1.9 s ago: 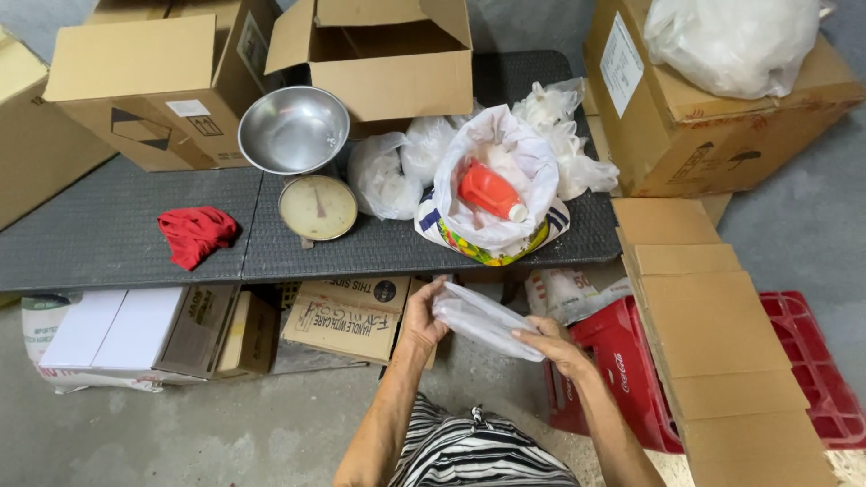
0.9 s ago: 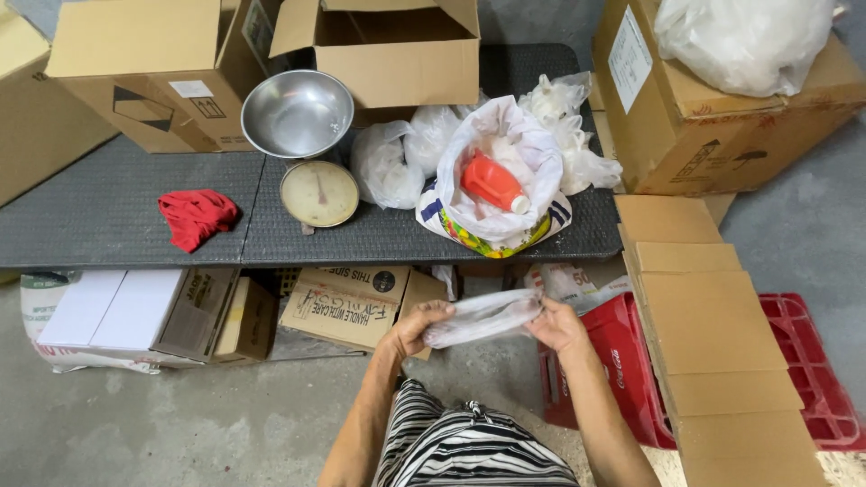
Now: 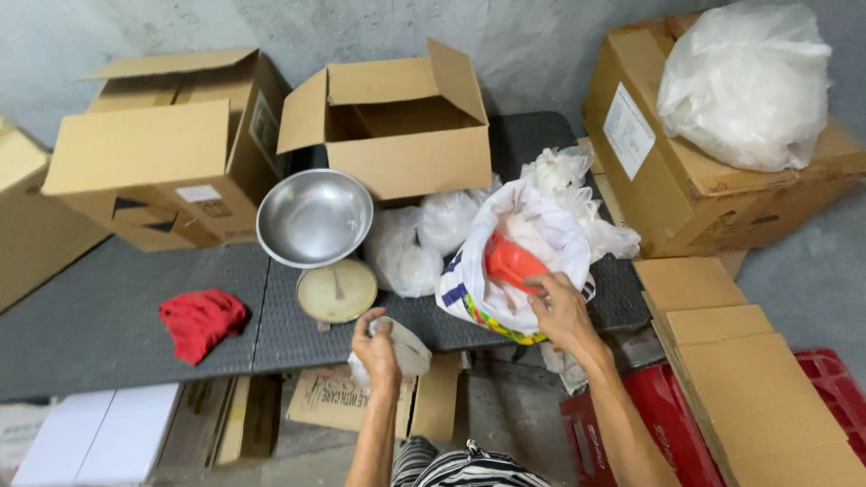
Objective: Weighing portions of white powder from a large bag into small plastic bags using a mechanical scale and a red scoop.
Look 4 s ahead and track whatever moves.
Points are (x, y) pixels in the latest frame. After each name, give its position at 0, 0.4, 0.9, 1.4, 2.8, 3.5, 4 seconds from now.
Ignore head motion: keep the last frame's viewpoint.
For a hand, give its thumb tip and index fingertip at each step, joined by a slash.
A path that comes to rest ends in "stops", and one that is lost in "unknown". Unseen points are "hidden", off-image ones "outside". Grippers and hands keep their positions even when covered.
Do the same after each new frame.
small clear plastic bag: (401, 352) (424, 321) (409, 288) (411, 276) (423, 289) (431, 295) (418, 279)
red plastic scoop: (514, 264) (485, 249) (523, 256) (520, 247) (492, 241) (522, 246) (541, 241)
left hand: (388, 326)/(384, 315) (434, 272)/(435, 263) (470, 255)/(444, 238) (475, 259)/(447, 231) (469, 248)/(454, 233) (466, 249)/(449, 228) (424, 234)/(423, 223)
right hand: (531, 302)/(525, 286) (493, 265)/(504, 246) (533, 256)/(536, 250) (521, 263)/(530, 249) (491, 252)/(500, 240) (524, 258)/(535, 250) (550, 256)/(563, 253)

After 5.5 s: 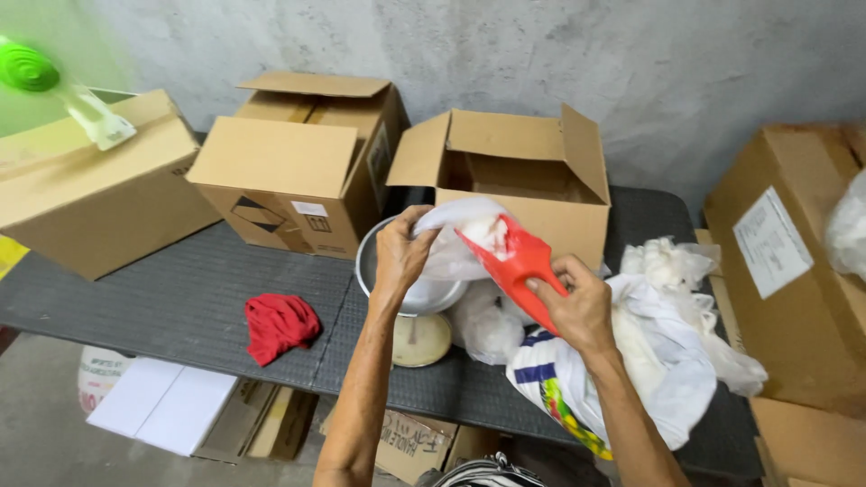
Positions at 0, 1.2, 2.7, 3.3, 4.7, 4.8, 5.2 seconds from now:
small clear plastic bag: (453, 243) (395, 247) (397, 253) (399, 255) (405, 250) stops
red plastic scoop: (518, 268) (402, 227) (405, 231) (446, 240) (659, 393) stops
left hand: (438, 224)/(433, 210) (356, 220)/(372, 222) (362, 220)/(362, 217) (379, 236)/(348, 210) (591, 389)/(553, 359) stops
right hand: (531, 284)/(545, 275) (406, 217)/(406, 223) (428, 226)/(412, 218) (467, 251)/(478, 234) (674, 407)/(674, 385) stops

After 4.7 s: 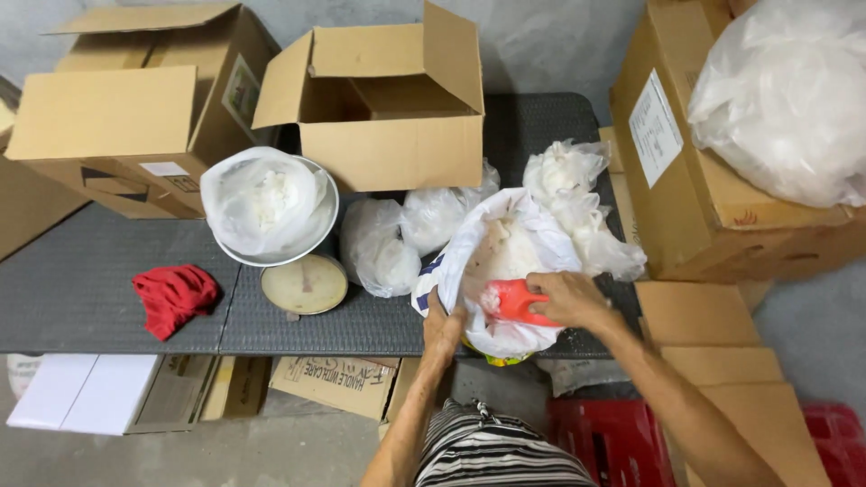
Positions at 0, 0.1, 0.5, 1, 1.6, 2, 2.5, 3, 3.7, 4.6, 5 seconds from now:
red plastic scoop: (518, 300) (516, 303) (515, 299) (515, 303) (504, 299) (499, 286) (501, 269) (528, 275) (540, 276) (523, 262) (508, 256)
large white printed sack of powder: (501, 277) (503, 279) (510, 279) (515, 285) (518, 285) (519, 283) (517, 281) (519, 291) (511, 299) (520, 290) (521, 291)
left hand: (461, 309)/(431, 287) (463, 306)/(433, 286) (463, 309)/(435, 290) (466, 313)/(442, 293) (481, 285)/(443, 266) (467, 277)/(447, 265) (469, 273)/(449, 261) (471, 251)/(465, 232) (493, 268)/(484, 257) (570, 339)/(540, 297) (554, 323)/(508, 286)
right hand: (530, 311)/(532, 290) (526, 314)/(532, 298) (525, 310)/(531, 293) (523, 309)/(525, 293) (508, 302)/(518, 291) (505, 281)/(514, 269) (506, 270)/(518, 259) (539, 285)/(553, 275) (556, 288)/(569, 280) (532, 265)/(534, 253) (507, 254)/(515, 247)

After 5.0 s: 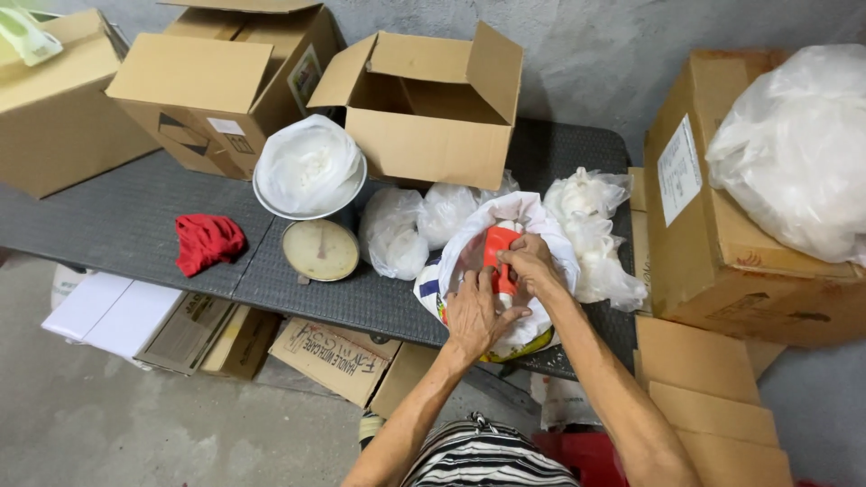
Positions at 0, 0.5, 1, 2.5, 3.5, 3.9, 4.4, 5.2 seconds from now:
red plastic scoop: (501, 254) (504, 259) (506, 261) (504, 235) (503, 223) (509, 242) (508, 243) (394, 207)
large white printed sack of powder: (498, 276) (502, 280) (492, 274) (462, 266) (462, 266) (467, 271) (466, 267) (431, 260)
left hand: (525, 313)/(489, 273) (496, 313)/(492, 268) (479, 291)/(472, 269) (490, 295)/(499, 290) (479, 275)/(486, 277) (465, 285)/(471, 280) (464, 283)/(468, 269) (265, 165)/(222, 121)
right hand: (499, 252)/(509, 248) (502, 249)/(510, 253) (503, 257)/(509, 262) (511, 243)/(524, 246) (509, 234)/(523, 236) (517, 254)/(532, 254) (518, 257)/(532, 258) (407, 220)/(419, 215)

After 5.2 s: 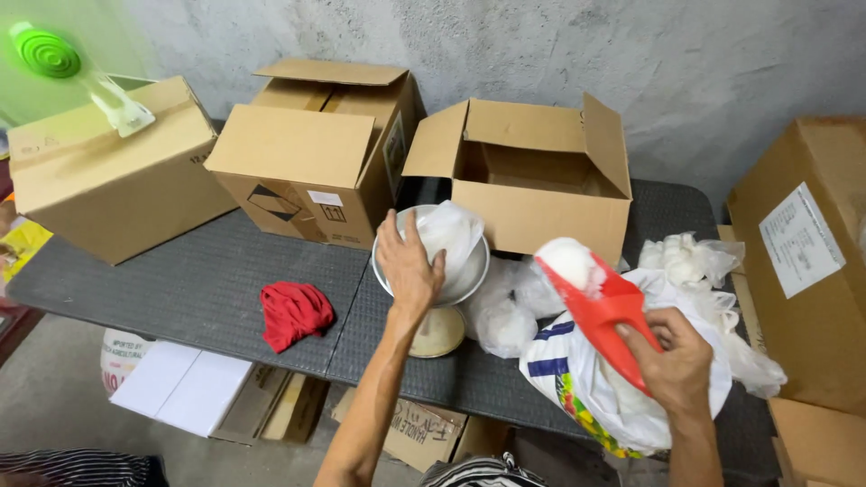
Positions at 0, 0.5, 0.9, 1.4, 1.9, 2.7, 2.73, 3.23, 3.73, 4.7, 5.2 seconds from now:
small clear plastic bag: (447, 241) (422, 233) (411, 235) (413, 244) (412, 238) (416, 239) (416, 237) (444, 257) stops
red plastic scoop: (601, 308) (458, 261) (428, 229) (432, 224) (438, 229) (458, 237) (458, 235) (649, 327) (676, 371) (649, 359) (649, 359)
large white printed sack of powder: (622, 365) (622, 365) (622, 365) (622, 365) (622, 365) (622, 365) (622, 365) (622, 365) (667, 383) (635, 374) (627, 357)
left hand: (440, 253)/(408, 211) (395, 209)/(400, 213) (382, 201)/(392, 215) (380, 206)/(387, 223) (383, 201)/(391, 208) (383, 221)/(376, 209) (383, 221)/(376, 209) (397, 230)/(381, 206) (661, 357)/(670, 333) (630, 370)/(631, 360) (562, 354)/(552, 335)
right hand: (624, 326)/(636, 321) (467, 269)/(479, 255) (432, 225)/(427, 214) (434, 221)/(431, 206) (442, 227)/(439, 212) (468, 246)/(478, 231) (471, 246)/(482, 232) (671, 341)/(696, 331) (689, 380)/(700, 364) outside outside

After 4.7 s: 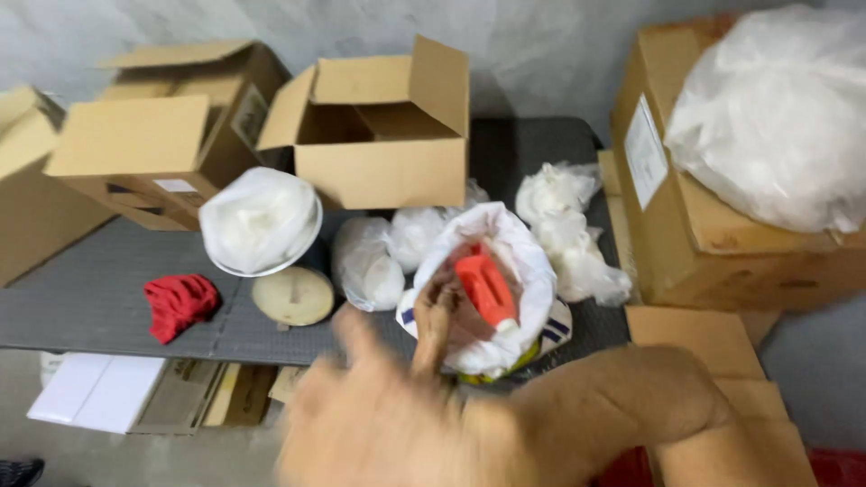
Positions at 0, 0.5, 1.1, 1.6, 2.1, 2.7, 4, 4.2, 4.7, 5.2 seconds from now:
small clear plastic bag: (257, 219) (257, 219) (246, 197) (209, 158) (195, 181) (213, 176) (161, 181) (207, 180) (256, 183) (271, 182)
left hand: (452, 287)/(453, 278) (358, 281)/(354, 266) (198, 191)/(211, 189) (145, 153)/(152, 145) (195, 177)/(178, 141) (180, 133)/(188, 130) (191, 151)/(213, 155) (170, 132)/(186, 131) (208, 164)/(209, 126) (252, 217)/(237, 192)
right hand: (356, 475)/(352, 436) (277, 406)/(243, 396) (272, 158)/(275, 144) (211, 98)/(212, 103) (139, 118)/(130, 105) (232, 201)/(230, 164) (45, 0)/outside (152, 132)/(177, 86) (256, 201)/(268, 186) (240, 192)/(249, 203)

